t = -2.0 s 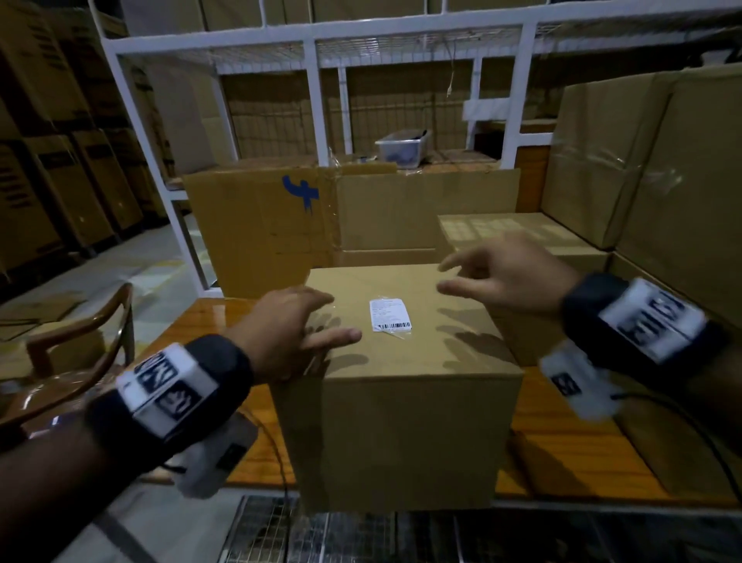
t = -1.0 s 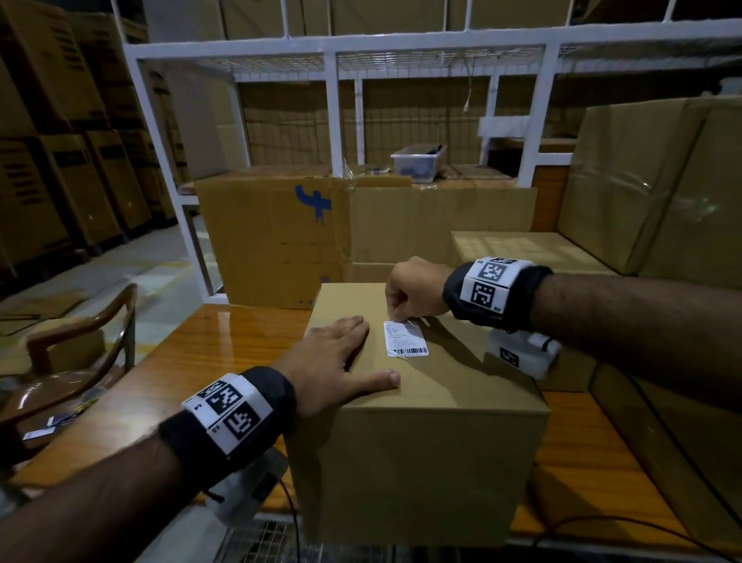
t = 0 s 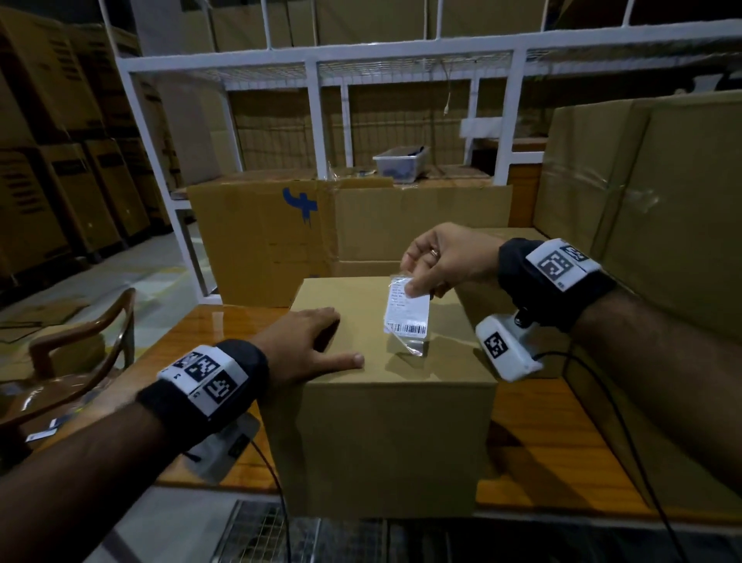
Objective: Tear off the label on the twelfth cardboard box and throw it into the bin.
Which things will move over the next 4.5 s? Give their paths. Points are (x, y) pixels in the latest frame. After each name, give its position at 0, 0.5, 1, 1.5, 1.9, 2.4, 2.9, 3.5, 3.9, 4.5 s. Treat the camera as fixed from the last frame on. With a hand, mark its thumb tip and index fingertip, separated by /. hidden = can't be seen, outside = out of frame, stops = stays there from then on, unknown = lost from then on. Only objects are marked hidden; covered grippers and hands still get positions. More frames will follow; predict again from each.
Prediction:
white barcode label: (407, 310) (571, 391) (730, 460) outside outside outside outside hidden hidden hidden
left hand: (365, 357)/(343, 310) (530, 397)/(517, 390) (693, 464)/(693, 470) outside outside outside outside outside outside outside
right hand: (406, 290)/(406, 275) (531, 347)/(531, 333) (720, 488)/(717, 486) outside outside outside outside outside outside outside

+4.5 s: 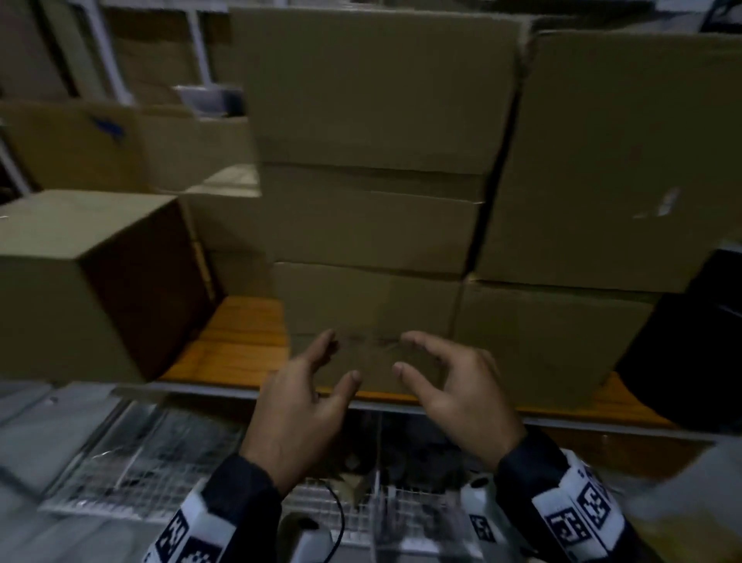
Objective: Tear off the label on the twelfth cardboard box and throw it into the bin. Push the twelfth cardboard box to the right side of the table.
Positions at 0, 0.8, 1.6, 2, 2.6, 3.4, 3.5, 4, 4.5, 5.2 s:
left hand: (370, 368)/(344, 316) (4, 346)/outside outside/(1, 209) outside outside outside outside outside outside outside
right hand: (400, 360)/(405, 326) (21, 317)/(44, 282) (18, 239)/(33, 220) (14, 230)/(34, 212) (24, 227)/(46, 211) (9, 233)/(45, 219) outside/(30, 221) (21, 221)/(44, 211) (24, 220)/(40, 210) (8, 219)/(43, 219)

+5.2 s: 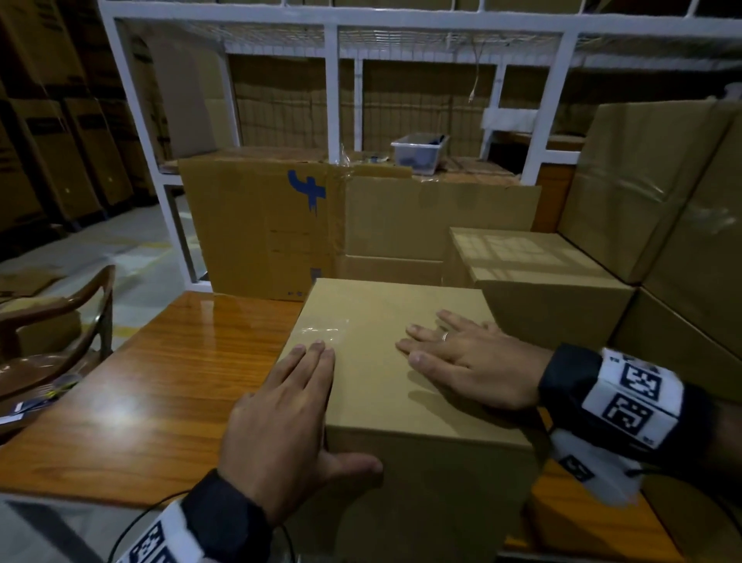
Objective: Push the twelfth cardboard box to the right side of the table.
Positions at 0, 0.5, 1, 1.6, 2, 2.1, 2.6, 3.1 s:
plain brown cardboard box: (408, 412) (403, 417) (411, 429) (560, 461) (607, 436) (613, 435) (615, 426) (604, 415)
left hand: (389, 463)/(332, 333) (373, 463)/(339, 336) (390, 506)/(378, 371) (563, 521)/(555, 402) (631, 490)/(621, 391) (636, 485)/(629, 388) (628, 461)/(631, 377) (620, 442)/(609, 359)
right hand: (409, 363)/(391, 342) (430, 476)/(422, 365) (452, 499)/(456, 389) (647, 532)/(638, 414) (708, 484)/(697, 396) (711, 474)/(704, 391) (706, 458)/(705, 383) (691, 437)/(687, 369)

